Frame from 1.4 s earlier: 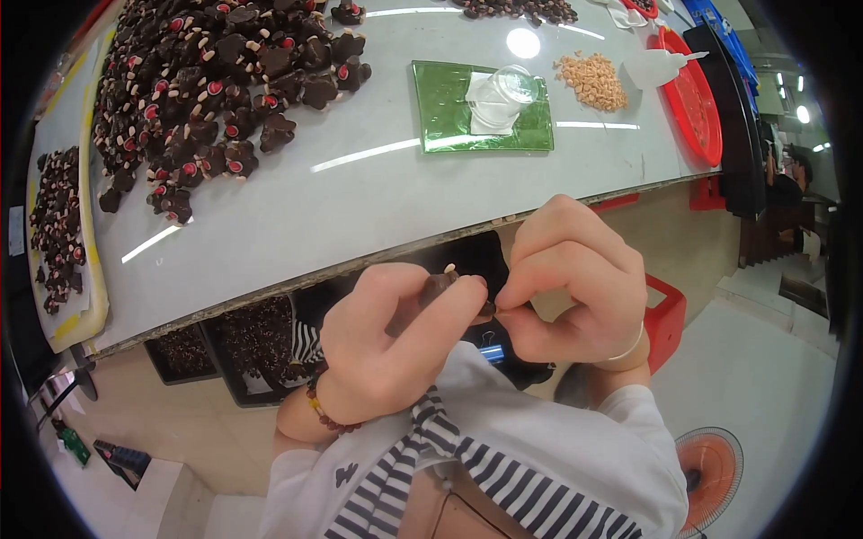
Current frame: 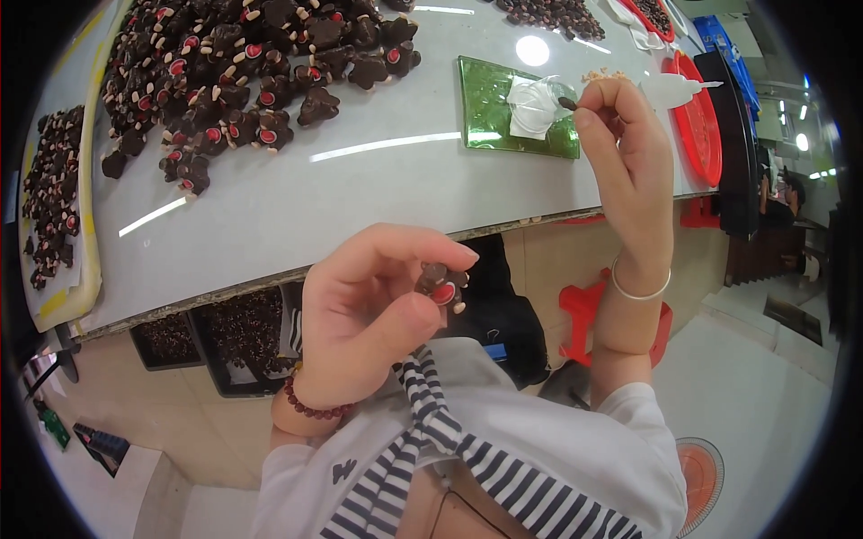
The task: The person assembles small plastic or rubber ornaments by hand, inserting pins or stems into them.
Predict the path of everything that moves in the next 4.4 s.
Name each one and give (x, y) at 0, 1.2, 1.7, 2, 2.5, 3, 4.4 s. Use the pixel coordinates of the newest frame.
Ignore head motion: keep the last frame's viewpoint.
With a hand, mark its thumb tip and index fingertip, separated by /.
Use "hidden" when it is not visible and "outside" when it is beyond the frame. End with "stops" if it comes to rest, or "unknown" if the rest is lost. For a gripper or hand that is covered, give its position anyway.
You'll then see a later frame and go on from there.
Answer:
translucent glue bottle: (670, 90) (670, 90) (670, 90) (670, 90) (670, 90) (637, 111) (647, 99)
brown bear figurine: (441, 287) (504, 326) hidden hidden hidden hidden hidden
brown bear figurine: hidden hidden hidden hidden (502, 332) (449, 315) (445, 366)
left hand: (432, 318)/(453, 252) (508, 343)/(516, 298) unknown
right hand: (584, 116)/(587, 112) (545, 326)/(553, 324) (577, 282)/(593, 278) (576, 261)/(593, 263) (678, 108)/(702, 106) (632, 114)/(642, 81) (662, 103)/(652, 60)

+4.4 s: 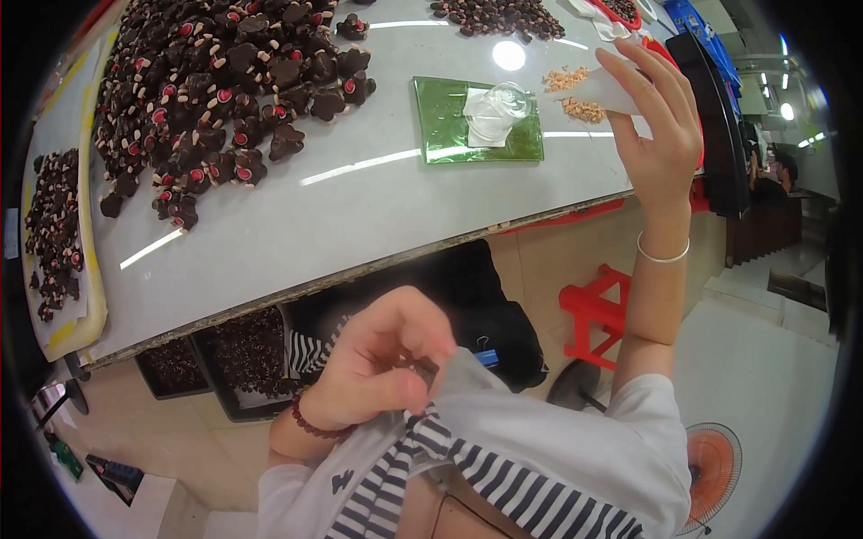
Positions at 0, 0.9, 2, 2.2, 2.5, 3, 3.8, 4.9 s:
translucent glue bottle: (610, 92) (643, 82) stops
brown bear figurine: (419, 372) (459, 343) (479, 301) (473, 303) (481, 339) (433, 318) (460, 322) (465, 318)
left hand: (412, 386)/(442, 358) (453, 346)/(464, 336) (492, 310)/(491, 309) (492, 315)/(503, 300) (483, 353)/(497, 322) (412, 325)/(441, 293) (430, 316)/(467, 302) (463, 322)/(489, 304)
right hand: (626, 94)/(608, 51) (624, 127)/(625, 118) (500, 313)/(511, 298) (555, 233)/(564, 223) (553, 112)/(555, 97) (534, 229)/(556, 216) (490, 322)/(511, 302) (486, 303)/(479, 295)

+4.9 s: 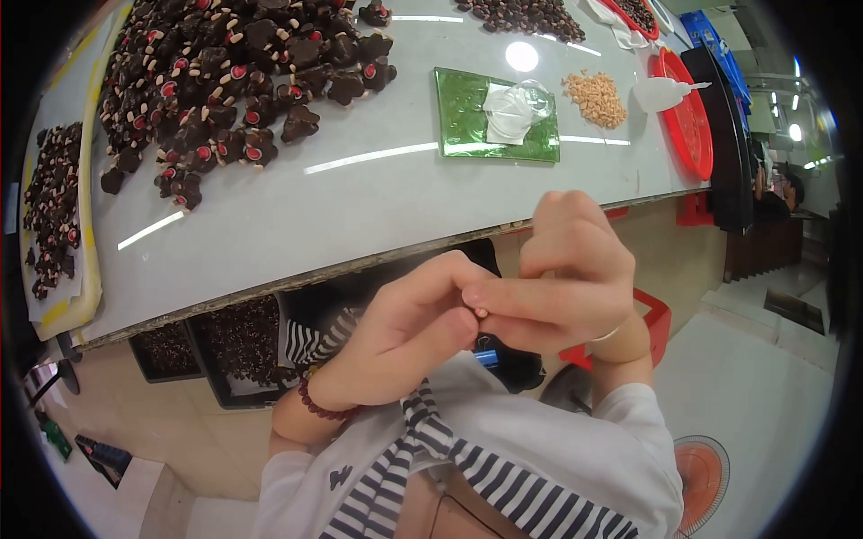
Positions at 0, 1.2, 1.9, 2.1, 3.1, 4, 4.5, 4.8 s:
brown bear figurine: (475, 315) (473, 319) (449, 320) (473, 315) (487, 334) (119, 236) hidden hidden
brown bear figurine: hidden hidden (169, 184) (169, 184) (169, 184) (169, 184) (169, 184) (171, 204)
small brown ornament piece: hidden (588, 127) (556, 107) (553, 133) (512, 326) hidden hidden hidden
left hand: (473, 319)/(499, 303) (483, 334)/(506, 314) (446, 330)/(461, 304) (475, 368)/(479, 278) (498, 366)/(510, 299) (154, 228)/(128, 199) (212, 194)/(186, 173) (188, 222)/(169, 190)
right hand: (496, 301)/(491, 293) (598, 139)/(603, 133) (570, 121)/(573, 112) (560, 235)/(573, 228) (519, 336)/(522, 325) (535, 297)/(540, 286) (548, 271)/(560, 265) (628, 214)/(637, 208)

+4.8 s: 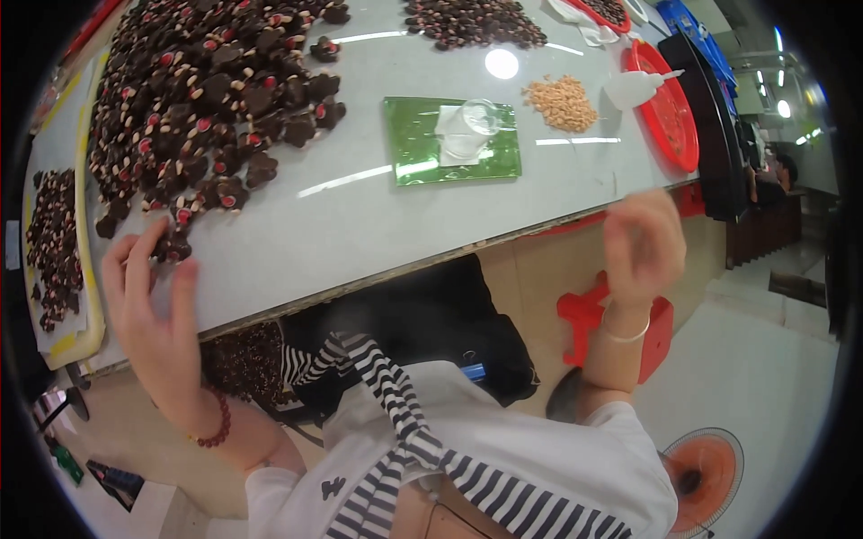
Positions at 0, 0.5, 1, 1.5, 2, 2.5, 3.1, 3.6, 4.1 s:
brown bear figurine: (160, 247) (105, 331) (273, 352) (300, 346) (320, 335) (435, 342) (442, 357) (410, 363) (408, 349)
tiny beige peg: hidden hidden hidden hidden (598, 139) (468, 353) hidden hidden (475, 347)
left hand: (178, 261)/(158, 233) (104, 356)/(98, 300) (267, 420)/(260, 345) (300, 408)/(295, 343) (330, 379)/(338, 338) (457, 353)/(461, 346) (458, 383)/(469, 347) (414, 380)/(430, 343) (362, 353)/(413, 342)
right hand: (602, 221)/(610, 215) (599, 140)/(598, 129) (606, 140)/(609, 132) (607, 135)/(609, 130) (608, 140)/(609, 136) (479, 341)/(474, 338) (532, 134)/(536, 125) (519, 158)/(537, 143) (473, 312)/(493, 333)

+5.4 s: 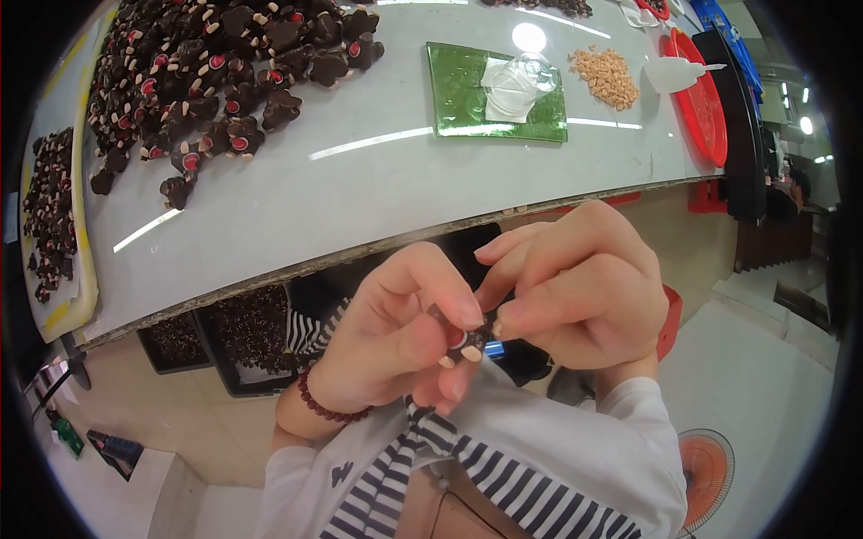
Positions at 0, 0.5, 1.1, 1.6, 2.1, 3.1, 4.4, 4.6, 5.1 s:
brown bear figurine: (462, 338) (480, 346) (495, 355) (494, 352) (486, 356) (476, 306) (463, 313) (454, 319) (479, 313)
small brown ornament piece: hidden hidden hidden hidden hidden hidden (564, 78) (553, 79) (543, 328)
tiny beige peg: (496, 327) (514, 342) (524, 350) (528, 355) hidden hidden hidden hidden hidden
left hand: (413, 326)/(463, 316) (441, 337)/(481, 327) (469, 349)/(499, 337) (455, 328)/(483, 339) (437, 349)/(488, 343) (473, 309)/(495, 282) (453, 322)/(475, 282) (431, 329)/(455, 283) (477, 379)/(489, 265)
right hand: (495, 313)/(517, 322) (508, 327)/(526, 322) (522, 346)/(540, 326) (528, 331)/(533, 325) (667, 96)/(671, 66) (503, 304)/(502, 302) (580, 90)/(580, 85) (569, 93)/(569, 88) (546, 281)/(563, 292)

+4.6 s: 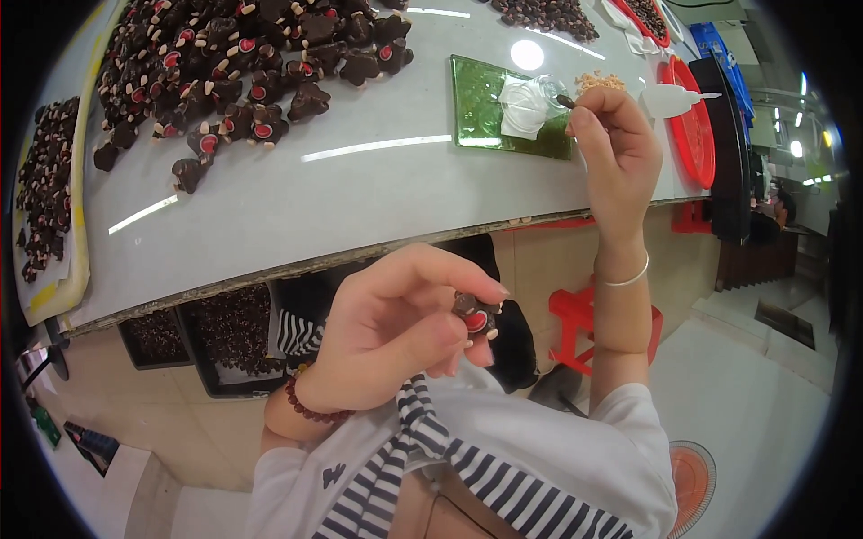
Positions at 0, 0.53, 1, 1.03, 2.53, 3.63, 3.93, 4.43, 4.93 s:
brown bear figurine: (475, 317) (495, 313) (503, 333) (503, 333) (453, 323) hidden hidden hidden hidden
brown bear figurine: (187, 174) (187, 174) (187, 174) (187, 174) (187, 174) (311, 364) (426, 337) (490, 319) (477, 328)
small brown ornament piece: (565, 101) (555, 327) (524, 340) (524, 341) hidden hidden hidden hidden hidden
tiny beige peg: hidden hidden hidden hidden hidden hidden (616, 137) (586, 200) (508, 329)
left hand: (459, 324)/(472, 284) (492, 376)/(506, 268) (515, 395)/(506, 296) (512, 387)/(504, 296) (442, 337)/(444, 306) (266, 495)/(247, 346) (404, 383)/(437, 352) (506, 325)/(515, 301) (493, 333)/(505, 325)
right hand: (578, 114)/(579, 110) (556, 285)/(576, 293) (533, 329)/(542, 331) (532, 329)/(541, 332) (576, 211)/(585, 212) (632, 142)/(635, 133) (625, 149)/(629, 144) (540, 297)/(545, 296) (515, 320)/(524, 316)

